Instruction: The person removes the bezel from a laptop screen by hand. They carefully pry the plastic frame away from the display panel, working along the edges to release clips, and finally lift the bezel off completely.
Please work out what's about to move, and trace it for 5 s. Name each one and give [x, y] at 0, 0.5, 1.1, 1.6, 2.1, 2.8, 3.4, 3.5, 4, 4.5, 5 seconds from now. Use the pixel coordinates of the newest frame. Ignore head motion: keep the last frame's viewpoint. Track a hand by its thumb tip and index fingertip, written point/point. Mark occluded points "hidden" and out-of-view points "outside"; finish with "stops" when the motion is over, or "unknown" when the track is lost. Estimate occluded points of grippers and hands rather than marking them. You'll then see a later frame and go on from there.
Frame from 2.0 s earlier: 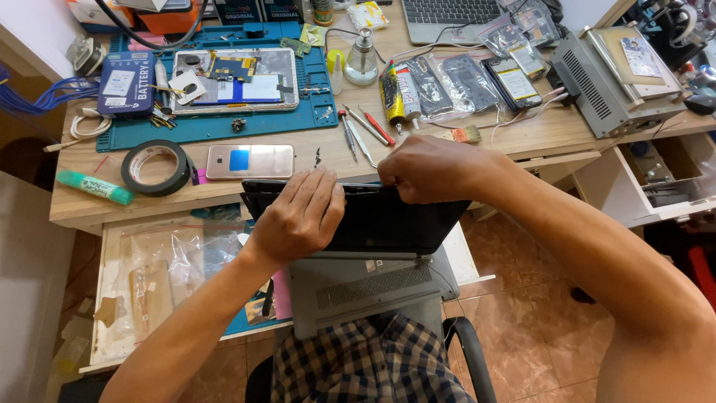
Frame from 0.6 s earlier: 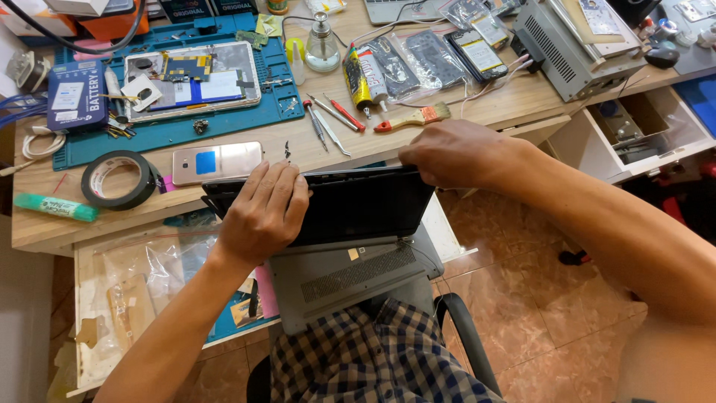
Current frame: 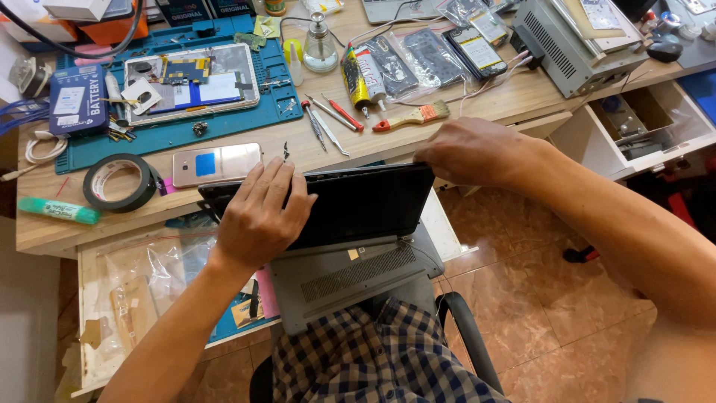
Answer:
laptop display panel with lid: [320, 207] [316, 208] [311, 201] [310, 206] [309, 209] [305, 212] [303, 211] [304, 211] [307, 206] stops
black plastic screen bezel: [320, 209] [315, 209] [311, 205] [310, 213] [309, 214] [305, 220] [303, 218] [303, 220] [306, 217] stops
left hand: [316, 193]/[303, 175] [385, 166]/[385, 158] [376, 169]/[374, 165] [376, 179]/[377, 177] [381, 184]/[378, 181] [376, 184]/[372, 173] [375, 181]/[373, 170] [377, 178]/[384, 166] [378, 176]/[379, 172] [388, 169]/[383, 166] [386, 179]/[384, 178]
right hand: [434, 161]/[441, 170] [437, 162]/[434, 167] [435, 153]/[424, 159] [423, 163]/[427, 168] [435, 163]/[423, 168] [402, 175]/[396, 168] [410, 175]/[405, 160] [409, 178]/[404, 161] [413, 168]/[419, 154] [418, 166]/[436, 146] [420, 165]/[412, 164]

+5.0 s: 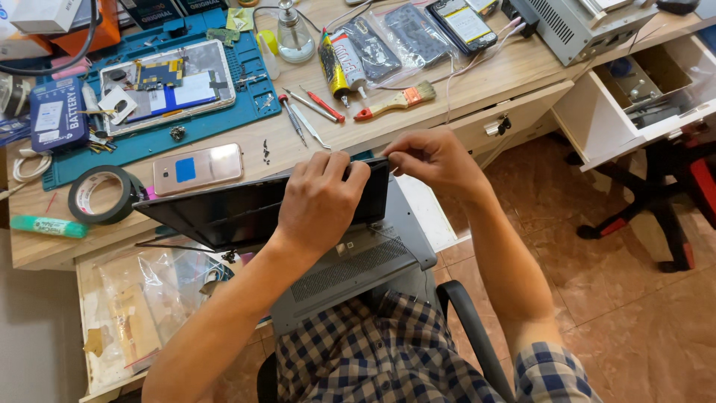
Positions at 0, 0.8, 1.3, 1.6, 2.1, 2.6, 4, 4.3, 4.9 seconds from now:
laptop display panel with lid: [272, 206] [271, 209] [270, 211] [269, 209] [265, 210] [261, 211] [256, 212] stops
black plastic screen bezel: [273, 217] [272, 220] [271, 221] [270, 219] [266, 220] [262, 221] stops
left hand: [356, 174]/[354, 174] [358, 178]/[354, 178] [356, 176]/[356, 178] [348, 174]/[352, 176] [341, 173]/[347, 178] [349, 178]/[345, 177] [346, 176]/[342, 166] stops
right hand: [393, 157]/[385, 156] [391, 166]/[383, 160] [389, 173]/[380, 158] [388, 172]/[377, 163] [382, 186]/[374, 154] [368, 171]/[381, 156] [369, 197]/[375, 201] [370, 200]/[375, 204] [370, 210]/[376, 211]

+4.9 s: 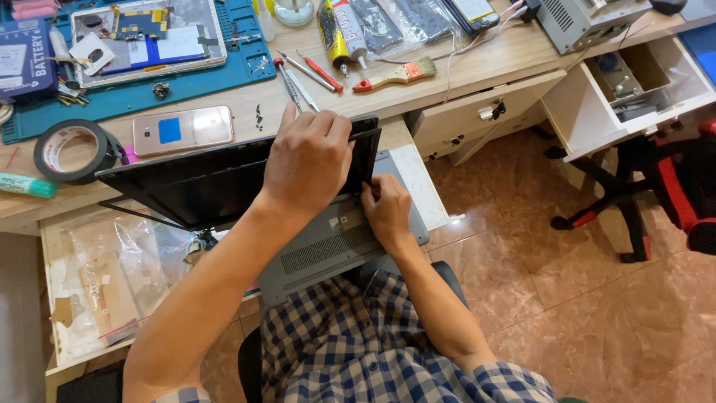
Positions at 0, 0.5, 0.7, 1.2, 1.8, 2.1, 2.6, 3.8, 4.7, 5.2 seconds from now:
right hand: [366, 184]/[373, 186] [367, 187]/[372, 189] [373, 179]/[375, 180] [372, 138]/[370, 138] [386, 154]/[383, 142] [380, 160]/[377, 143] [374, 164]/[374, 153] [370, 194]/[366, 187] [355, 200]/[348, 199] [329, 218]/[337, 230]

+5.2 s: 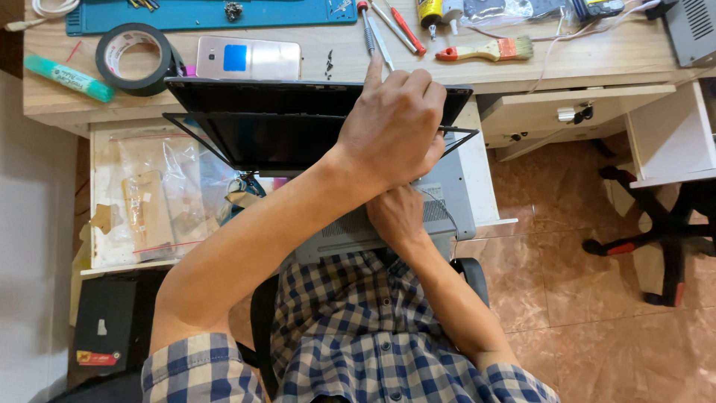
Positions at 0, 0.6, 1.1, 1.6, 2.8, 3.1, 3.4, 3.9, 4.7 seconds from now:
laptop display panel with lid: [319, 127] [323, 127] [332, 118] [328, 122] [371, 174] [370, 172] stops
black plastic screen bezel: [321, 147] [326, 151] [326, 135] [329, 129] [372, 170] [370, 167] [370, 166] [370, 164] [367, 161]
left hand: [441, 127]/[431, 107] [438, 131]/[430, 101] [439, 109]/[423, 88] [352, 88]/[322, 9] [284, 180]/[276, 175] [295, 191]/[279, 172] [284, 185]/[277, 174] [274, 198]/[271, 183] [276, 215]/[271, 178]
right hand: [379, 187]/[385, 202] [340, 185]/[338, 191] [407, 151]/[435, 101] [404, 136]/[422, 121] [441, 169]/[454, 149] [446, 166]/[456, 146] [456, 165]/[460, 145] [466, 177]/[471, 139] [463, 175]/[466, 161]

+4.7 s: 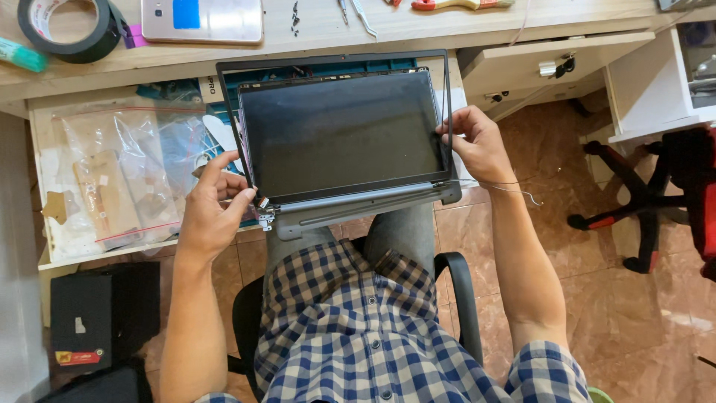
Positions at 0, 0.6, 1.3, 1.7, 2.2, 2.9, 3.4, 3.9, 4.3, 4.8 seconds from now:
black plastic screen bezel: [341, 127] [342, 123] [341, 130] [342, 123] [343, 126] [341, 131] [353, 68] [289, 78] [377, 139] [412, 203]
left hand: [247, 191]/[237, 150] [247, 195]/[236, 153] [248, 194]/[241, 168] [253, 202]/[252, 198] [256, 199]/[257, 192] [254, 196]/[255, 180] [236, 179]/[203, 149] unknown
right hand: [443, 136]/[445, 121] [455, 136]/[453, 124] [448, 160]/[446, 117] [444, 163]/[449, 117] [371, 209]/[370, 200] [367, 191]/[369, 185] [372, 168]/[371, 167] [368, 122]/[368, 108] [450, 81]/[454, 70] [433, 169]/[470, 149]

